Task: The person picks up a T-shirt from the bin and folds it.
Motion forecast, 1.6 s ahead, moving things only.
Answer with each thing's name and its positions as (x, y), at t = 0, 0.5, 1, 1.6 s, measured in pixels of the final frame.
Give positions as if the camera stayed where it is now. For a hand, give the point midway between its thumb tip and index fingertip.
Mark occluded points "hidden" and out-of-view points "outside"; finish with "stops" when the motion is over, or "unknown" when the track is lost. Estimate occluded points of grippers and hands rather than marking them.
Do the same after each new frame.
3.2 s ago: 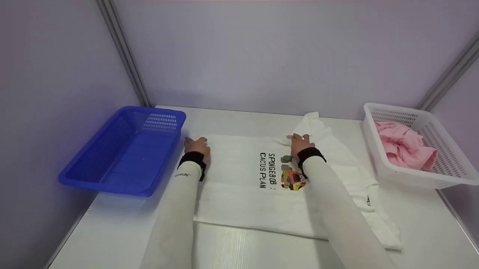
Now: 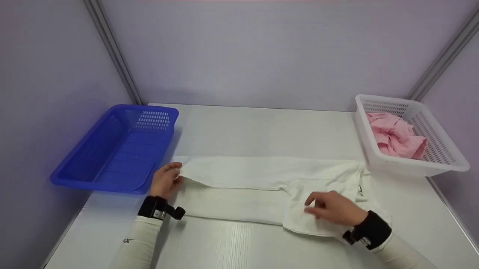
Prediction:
left hand: (178, 167) (178, 166) (176, 152) (176, 156)

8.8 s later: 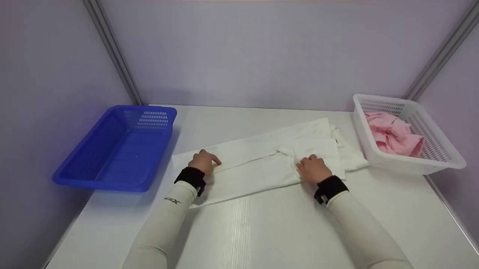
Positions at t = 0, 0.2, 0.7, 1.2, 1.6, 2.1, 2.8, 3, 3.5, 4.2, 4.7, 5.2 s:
white printed T-shirt: (266, 163) (263, 164) (269, 176) (271, 177) (271, 179) (270, 179) (270, 179) (270, 178) (273, 189) (274, 179) (274, 173) (274, 172)
left hand: (216, 165) (221, 176) (246, 208) (259, 218) (254, 256) (260, 263) (260, 246) (254, 253) (244, 261) (253, 165) (258, 154) (256, 152)
right hand: (299, 164) (300, 154) (292, 156) (282, 148) (284, 211) (285, 261) (285, 260) (292, 250) (310, 261) (303, 172) (293, 158) (293, 158)

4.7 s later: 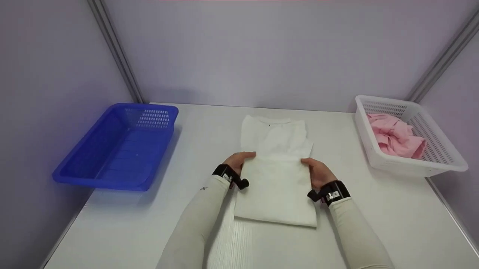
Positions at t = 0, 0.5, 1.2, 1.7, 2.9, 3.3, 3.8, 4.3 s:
left hand: (260, 154) (257, 152) (243, 160) (241, 158) (257, 158) (270, 220) (268, 208) (250, 202)
right hand: (295, 159) (295, 158) (303, 164) (305, 162) (300, 159) (285, 211) (283, 215) (302, 206)

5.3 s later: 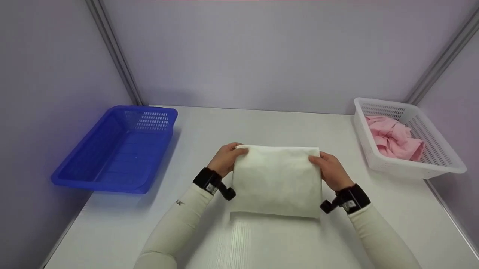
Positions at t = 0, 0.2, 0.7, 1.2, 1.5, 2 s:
left hand: (248, 150) (245, 145) (243, 151) (232, 147) (260, 175) (266, 206)
right hand: (305, 157) (300, 151) (297, 158) (309, 154) (286, 172) (276, 201)

